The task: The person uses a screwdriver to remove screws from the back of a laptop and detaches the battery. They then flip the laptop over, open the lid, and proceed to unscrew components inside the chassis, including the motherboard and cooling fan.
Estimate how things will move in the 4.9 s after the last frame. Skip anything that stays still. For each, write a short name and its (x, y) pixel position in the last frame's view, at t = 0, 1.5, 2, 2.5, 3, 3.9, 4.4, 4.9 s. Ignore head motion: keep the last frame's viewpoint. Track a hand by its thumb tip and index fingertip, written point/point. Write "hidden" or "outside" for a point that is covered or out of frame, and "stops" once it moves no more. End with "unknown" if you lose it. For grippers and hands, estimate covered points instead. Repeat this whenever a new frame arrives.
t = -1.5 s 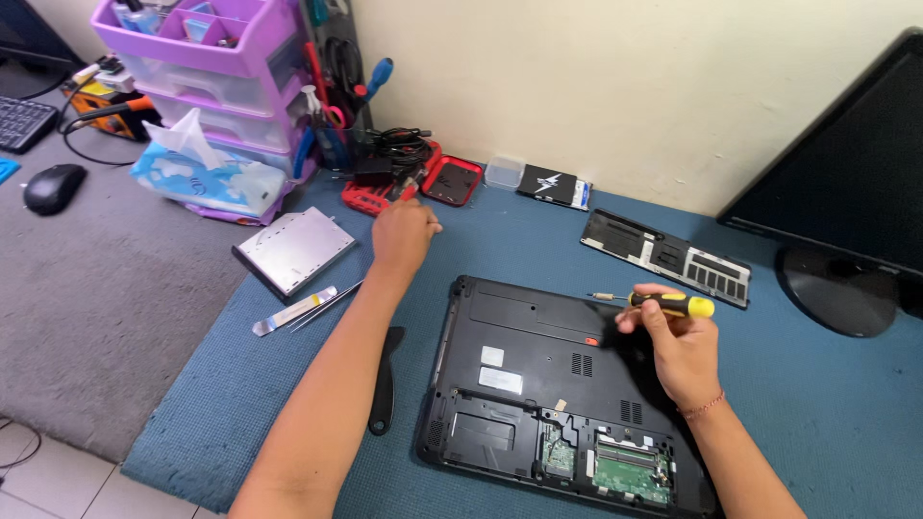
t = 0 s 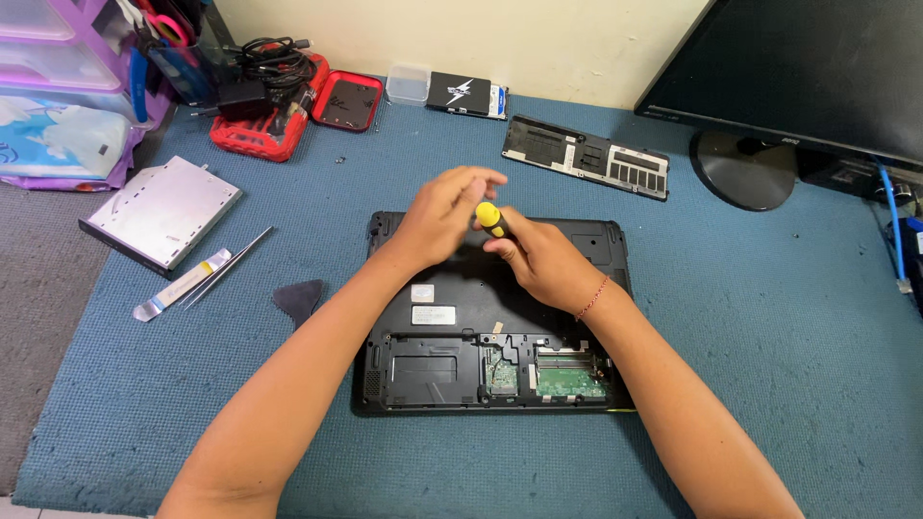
yellow and black screwdriver: (492, 223) (523, 212) (586, 192) (604, 179) (597, 182) (613, 149) (565, 152) (544, 173)
long black laptop battery: (574, 236) (495, 231) (520, 213) (508, 200) (507, 205) (488, 194) stops
left hand: (481, 183)/(505, 181) (481, 244)/(475, 224) (477, 201)/(483, 193) (445, 209)/(454, 188) (438, 209)/(444, 187) (431, 185)/(434, 177) (413, 156)/(425, 160) (417, 156)/(427, 159)
right hand: (483, 240)/(487, 232) (511, 228)/(496, 216) (564, 226)/(591, 217) (575, 212)/(600, 206) (571, 211)/(594, 210) (599, 163)/(594, 149) (551, 166)/(548, 154) (530, 186)/(531, 174)

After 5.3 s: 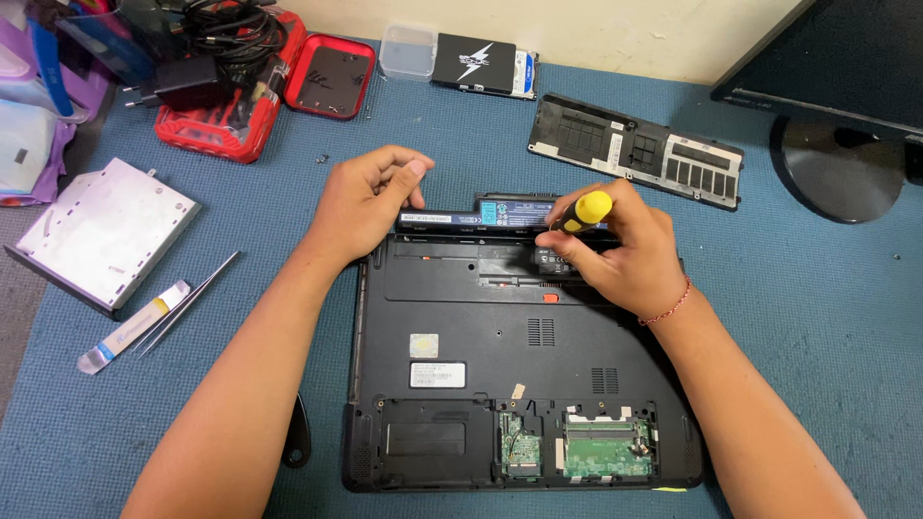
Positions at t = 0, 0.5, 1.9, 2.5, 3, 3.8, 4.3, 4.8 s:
yellow and black screwdriver: (580, 218) (571, 207) (575, 213) (580, 214) (582, 205) (668, 162) (821, 129) (788, 146)
left hand: (418, 166)/(432, 168) (463, 185)/(484, 146) (617, 203)/(600, 188) (587, 198)/(625, 191) (666, 250)/(573, 176) (522, 193)/(554, 174) (578, 190)/(578, 196) (594, 204)/(615, 169)
right hand: (541, 230)/(573, 218) (542, 231)/(556, 217) (550, 249)/(550, 184) (581, 219)/(572, 195) (557, 237)/(554, 211) (658, 189)/(670, 121) (802, 162)/(862, 86) (776, 169)/(830, 96)

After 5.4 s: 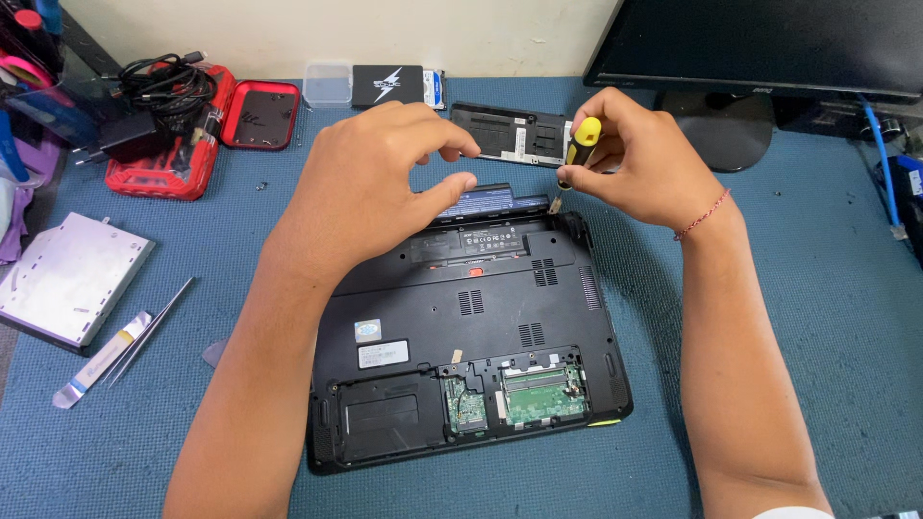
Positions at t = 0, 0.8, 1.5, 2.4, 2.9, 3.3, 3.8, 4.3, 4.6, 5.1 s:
yellow and black screwdriver: (580, 151) (585, 169) (603, 161) (577, 173) (576, 162) (580, 155) (583, 159) (603, 147) (599, 155) (591, 154)
left hand: (467, 178)/(470, 158) (463, 173)/(464, 156) (579, 190)/(619, 162) (613, 155)/(566, 135) (605, 149)/(573, 141) (636, 150)/(561, 131) (605, 143)/(579, 142) (654, 150)/(591, 131) (623, 153)/(558, 133) (367, 198)/(360, 198)
right hand: (562, 181)/(581, 136) (563, 198)/(601, 155) (577, 192)/(606, 169) (553, 212)/(560, 175) (583, 181)/(559, 163) (568, 197)/(572, 178) (568, 213)/(570, 170) (581, 182)/(562, 140) (597, 174)/(572, 131) (582, 182)/(578, 136)

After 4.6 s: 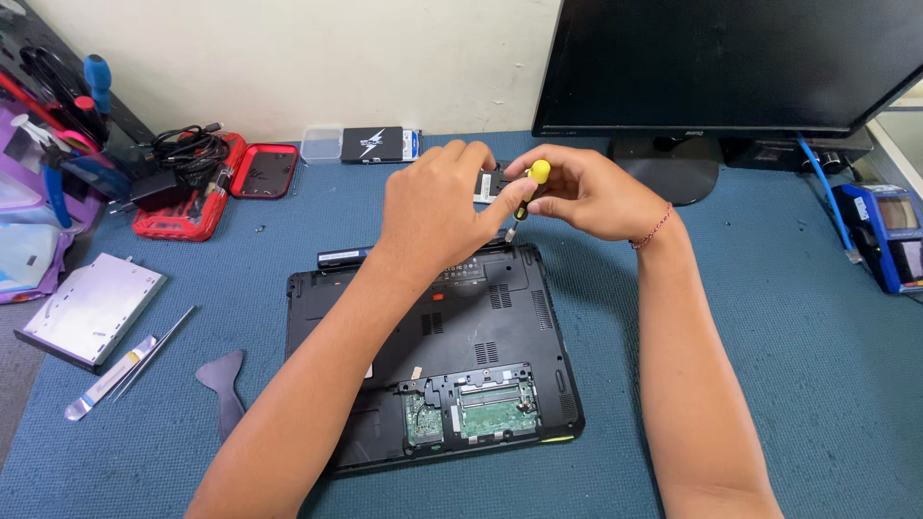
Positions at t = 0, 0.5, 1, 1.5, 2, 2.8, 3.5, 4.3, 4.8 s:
yellow and black screwdriver: (529, 190) (523, 190) (520, 198) (517, 207) (513, 225) (514, 202) (512, 196) (296, 213) (299, 223)
left hand: (532, 185)/(485, 172) (341, 233)/(336, 233) (344, 224)/(337, 226) (364, 225)/(360, 221) (512, 203)/(538, 201) (525, 191)/(507, 182) (287, 232)/(289, 260) (292, 237)/(299, 248) (292, 236)/(298, 248)
right hand: (529, 207)/(504, 172) (516, 213)/(511, 175) (512, 223)/(513, 186) (506, 233)/(521, 201) (518, 232)/(510, 225) (506, 252)/(504, 214) (514, 216)/(485, 184) (287, 234)/(286, 202) (292, 244)/(294, 214)

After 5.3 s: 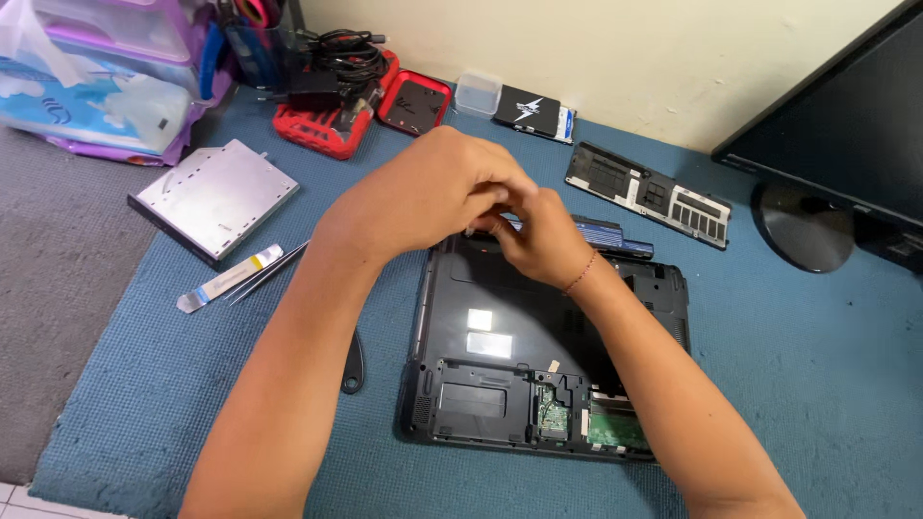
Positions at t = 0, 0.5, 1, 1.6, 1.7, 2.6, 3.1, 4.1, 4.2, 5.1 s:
yellow and black screwdriver: (499, 208) (490, 184) (499, 181) (499, 181) (495, 178) (492, 186) (493, 180) (530, 166) (545, 161) (566, 158)
left hand: (504, 192)/(529, 205) (518, 190)/(489, 180) (506, 189)/(520, 184) (535, 183)/(504, 142) (521, 181)/(531, 133) (495, 173)/(509, 164) (520, 167)/(490, 175) (467, 176)/(465, 169) (449, 200)/(454, 195) (489, 208)/(488, 190)
right hand: (474, 214)/(475, 209) (467, 232)/(487, 190) (495, 206)/(497, 160) (480, 212)/(482, 213) (482, 207)/(470, 209) (493, 202)/(484, 169) (461, 229)/(479, 200) (512, 188)/(528, 137) (528, 179)/(551, 131) (551, 168)/(577, 141)

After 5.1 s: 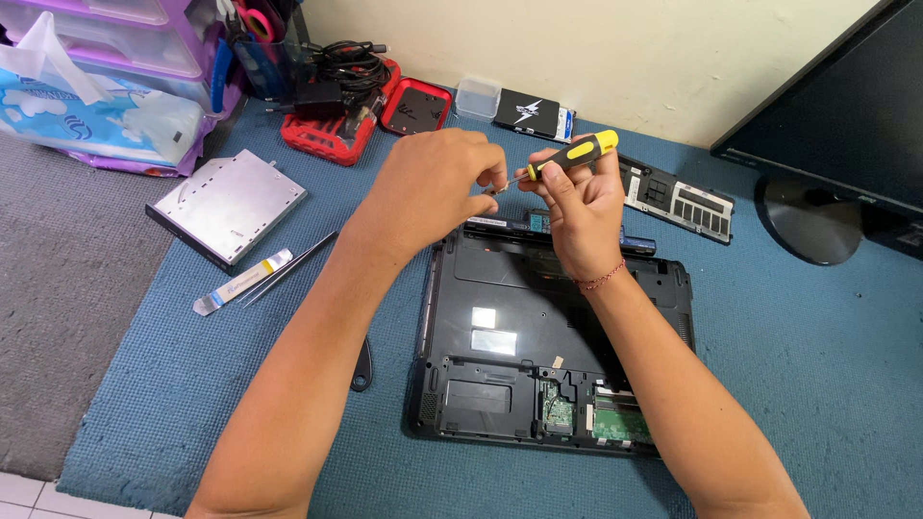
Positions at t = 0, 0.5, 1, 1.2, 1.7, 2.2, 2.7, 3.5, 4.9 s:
yellow and black screwdriver: (565, 157) (576, 172) (603, 239) (620, 298) (740, 288) (727, 288) (730, 289) (772, 284) (747, 286)
left hand: (491, 208)/(489, 190) (496, 160)/(494, 158) (508, 215)/(521, 231) (542, 295)/(558, 260) (486, 248)/(469, 212) (479, 244)/(470, 218) (478, 242)/(471, 218) (443, 217)/(430, 186) (441, 234)/(429, 206)
right hand: (550, 167)/(576, 140) (562, 168)/(590, 163) (576, 237)/(613, 231) (598, 297)/(632, 295) (741, 281)/(752, 290) (731, 281)/(743, 290) (732, 279)/(742, 290) (803, 298)/(767, 287) (744, 276)/(756, 282)

